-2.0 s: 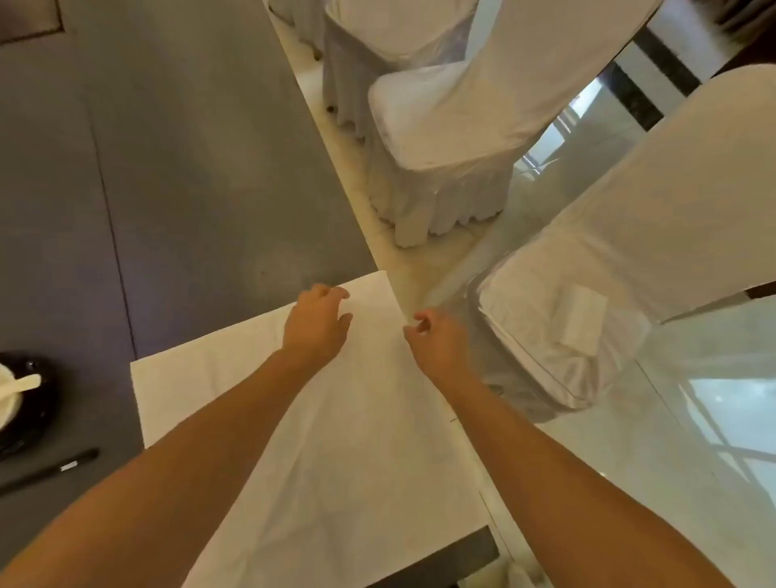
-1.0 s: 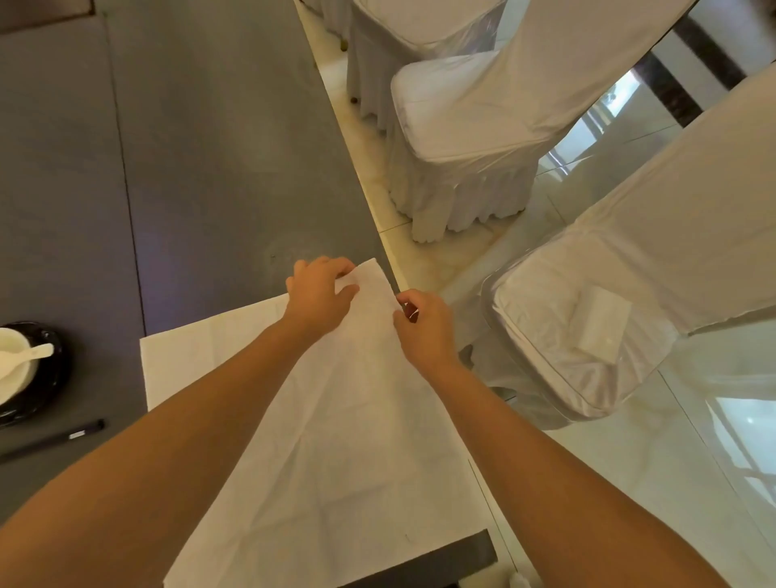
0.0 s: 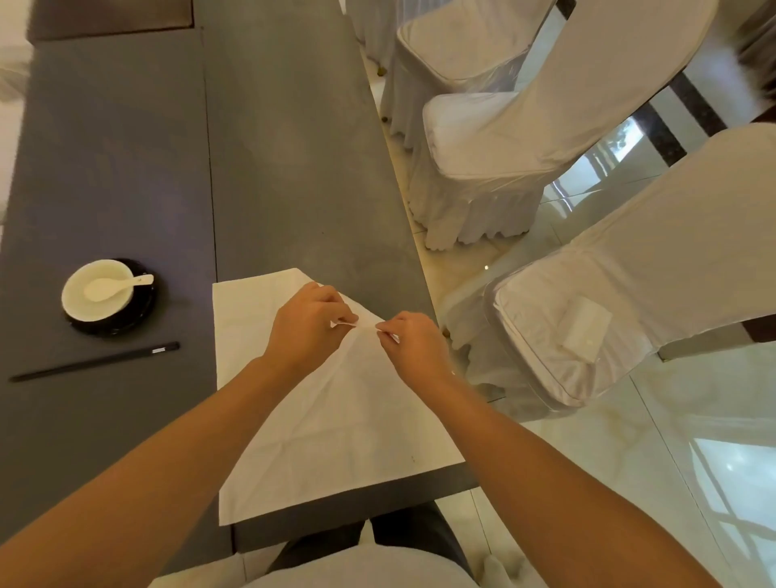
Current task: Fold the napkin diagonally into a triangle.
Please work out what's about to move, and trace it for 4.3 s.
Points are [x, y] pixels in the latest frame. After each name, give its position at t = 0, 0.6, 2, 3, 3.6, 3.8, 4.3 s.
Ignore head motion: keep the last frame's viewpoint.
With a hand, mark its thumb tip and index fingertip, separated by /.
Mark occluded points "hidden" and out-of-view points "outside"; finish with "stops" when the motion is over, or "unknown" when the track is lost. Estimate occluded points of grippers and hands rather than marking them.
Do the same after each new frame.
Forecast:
white cloth napkin: [330, 394] [329, 402] [287, 440] [293, 425] stops
left hand: [352, 326]/[352, 317] [311, 376]/[311, 366] [206, 493]/[209, 489] [206, 516]/[205, 514] [215, 525]/[217, 514] [221, 525]/[218, 518] [220, 513]/[216, 514]
right hand: [380, 327]/[378, 323] [409, 360]/[406, 365] [435, 460]/[416, 448] [451, 461]/[458, 469] [452, 466]/[464, 476] [463, 465]/[462, 457] [461, 456]/[456, 450]

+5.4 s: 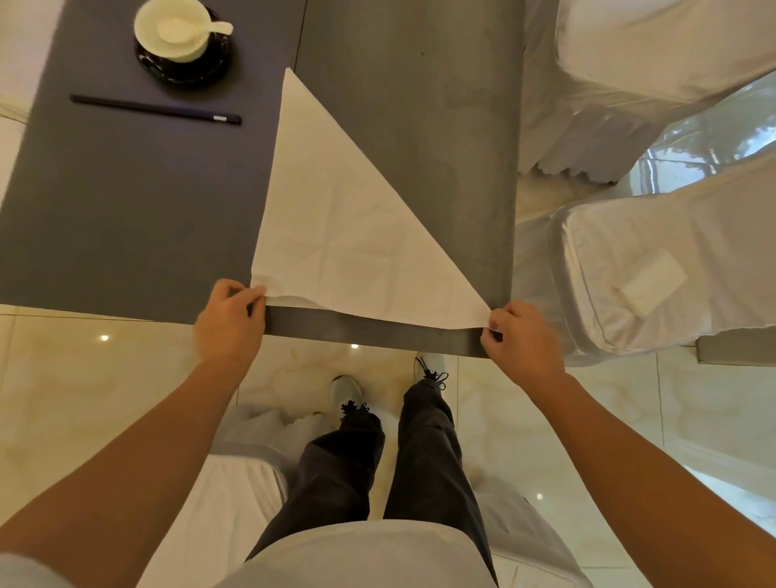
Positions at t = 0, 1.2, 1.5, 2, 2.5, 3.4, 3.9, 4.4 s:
white cloth napkin: [343, 233] [343, 240] [340, 244] [342, 248] [350, 256] [357, 231] stops
left hand: [260, 298]/[256, 293] [251, 315]/[250, 308] [250, 324]/[251, 321] [267, 308]/[243, 308] [271, 311]/[257, 305] [278, 262]/[255, 254] [264, 267]/[258, 266] [250, 264]/[247, 264]
right hand: [486, 327]/[494, 329] [514, 330]/[502, 331] [505, 348]/[500, 332] [500, 318]/[505, 319] [502, 340]/[501, 338] [490, 327]/[495, 321] stops

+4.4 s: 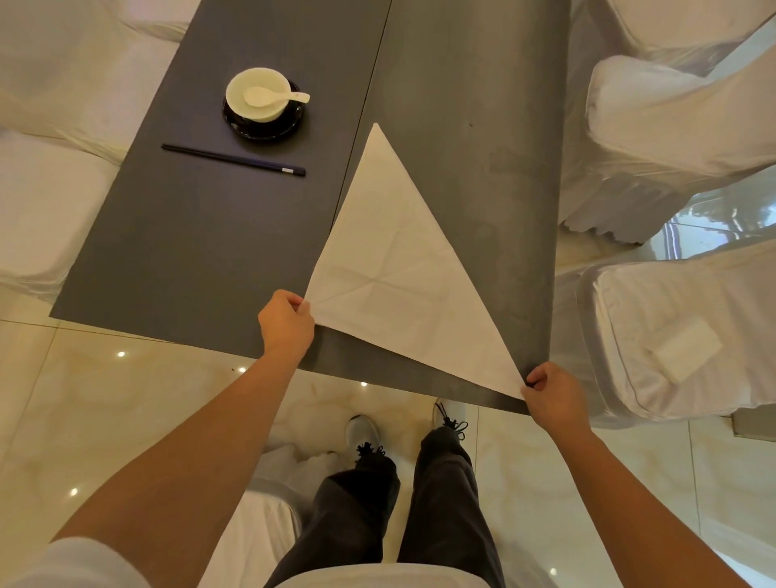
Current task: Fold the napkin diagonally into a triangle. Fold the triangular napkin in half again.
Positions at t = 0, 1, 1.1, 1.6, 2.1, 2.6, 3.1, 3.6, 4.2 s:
white cloth napkin: [403, 281] [393, 273] [392, 273] [384, 271] [383, 272] [392, 282] [397, 277] [397, 259] [395, 252]
left hand: [301, 303]/[298, 303] [434, 334]/[444, 308] [475, 362]/[488, 333] [499, 402]/[517, 376] [464, 320]/[472, 283] [421, 209]/[416, 176] [384, 153]/[361, 130] [359, 153]/[356, 158] [349, 147]/[347, 154]
right hand: [526, 387]/[529, 380] [484, 311]/[495, 318] [492, 313]/[499, 318] [521, 394]/[539, 390] [519, 391]/[540, 388] [515, 390]/[537, 386] [529, 369]/[540, 376] [377, 129]/[363, 122] [366, 124]/[368, 127]

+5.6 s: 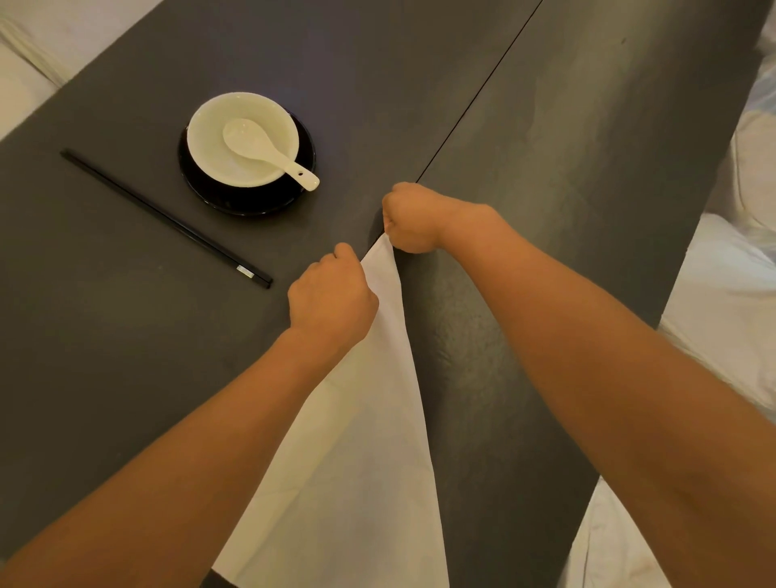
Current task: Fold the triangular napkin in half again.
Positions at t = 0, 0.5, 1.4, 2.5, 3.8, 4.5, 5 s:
white cloth napkin: [354, 467] [345, 472] [335, 479] [330, 479] [324, 508] [372, 504] [365, 506]
left hand: [350, 281]/[344, 271] [353, 292]/[396, 254] [364, 278]/[399, 242] outside/[459, 552] [325, 367]/[312, 336] [360, 366]/[355, 336] [345, 476]/[342, 409]
right hand: [392, 224]/[399, 232] [387, 230]/[411, 230] [344, 341]/[414, 340] outside outside outside outside

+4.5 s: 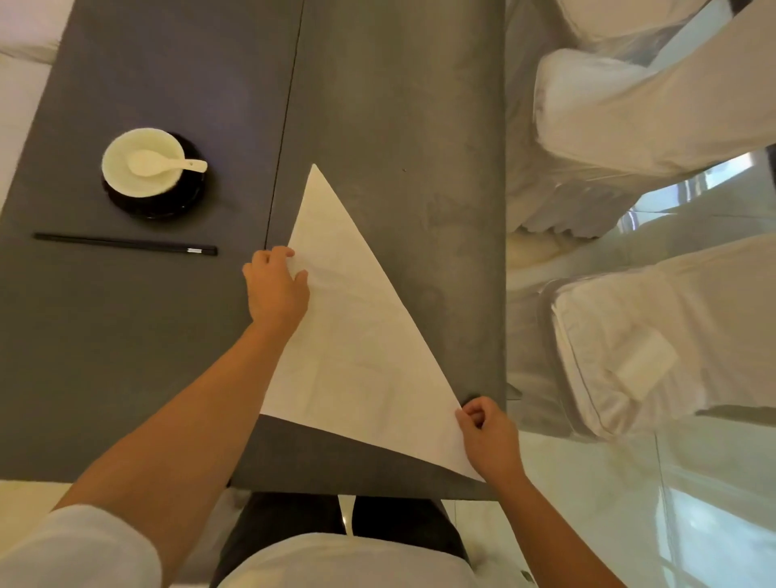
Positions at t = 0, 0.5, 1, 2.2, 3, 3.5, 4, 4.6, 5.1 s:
white cloth napkin: [354, 352] [349, 353] [333, 357] [317, 293] [341, 272] [343, 277] [324, 309] stops
left hand: [302, 272]/[290, 256] [326, 342]/[305, 306] [275, 401]/[250, 378] [254, 415]/[248, 396] [264, 375]/[274, 381] [280, 381]/[285, 384] [283, 419]/[287, 418] [287, 430]/[287, 433] [285, 413]/[279, 436]
right hand: [459, 407]/[464, 415] [459, 461]/[463, 442] [419, 447]/[424, 428] [338, 157]/[338, 175] [408, 149]/[408, 157] [442, 160]/[440, 161] [323, 188]/[326, 196] [295, 185]/[295, 189] [282, 193]/[280, 199]

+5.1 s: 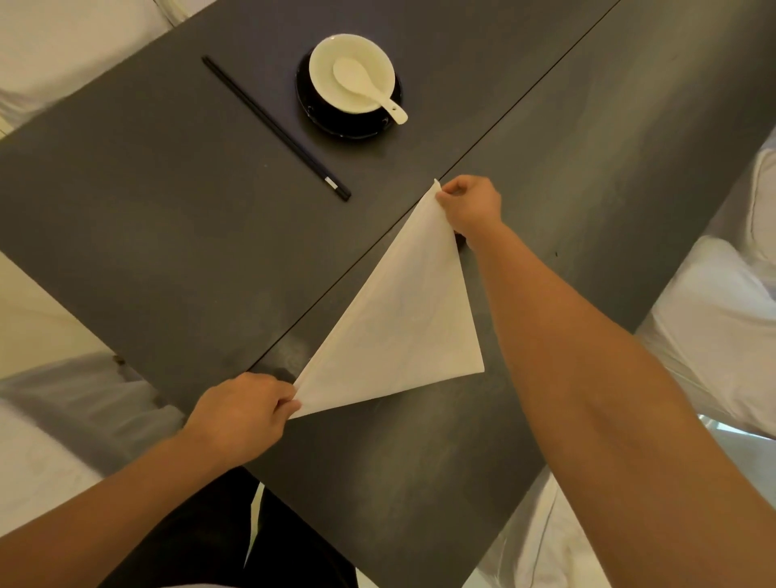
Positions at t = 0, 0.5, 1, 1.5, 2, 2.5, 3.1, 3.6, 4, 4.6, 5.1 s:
white cloth napkin: [406, 321] [401, 321] [396, 305] [405, 316] [399, 315] [398, 317] [400, 307] [396, 316] [407, 312] [396, 301] [396, 314]
left hand: [300, 393]/[279, 412] [297, 389]/[276, 411] [349, 384]/[350, 337] [322, 454]/[330, 400] [296, 459]/[307, 404] [294, 455]/[306, 406] [298, 439]/[299, 395] [296, 430]/[302, 393] [337, 374]/[321, 382] [444, 370]/[471, 343] [429, 265]/[450, 223]
right hand: [443, 193]/[437, 196] [444, 191]/[440, 195] [417, 296]/[433, 261] [317, 447]/[325, 398] [401, 419]/[419, 376] [439, 396]/[463, 357] [339, 395]/[326, 350] [366, 302]/[362, 259] [434, 347]/[467, 316] [426, 374]/[469, 361] [419, 367]/[469, 362]

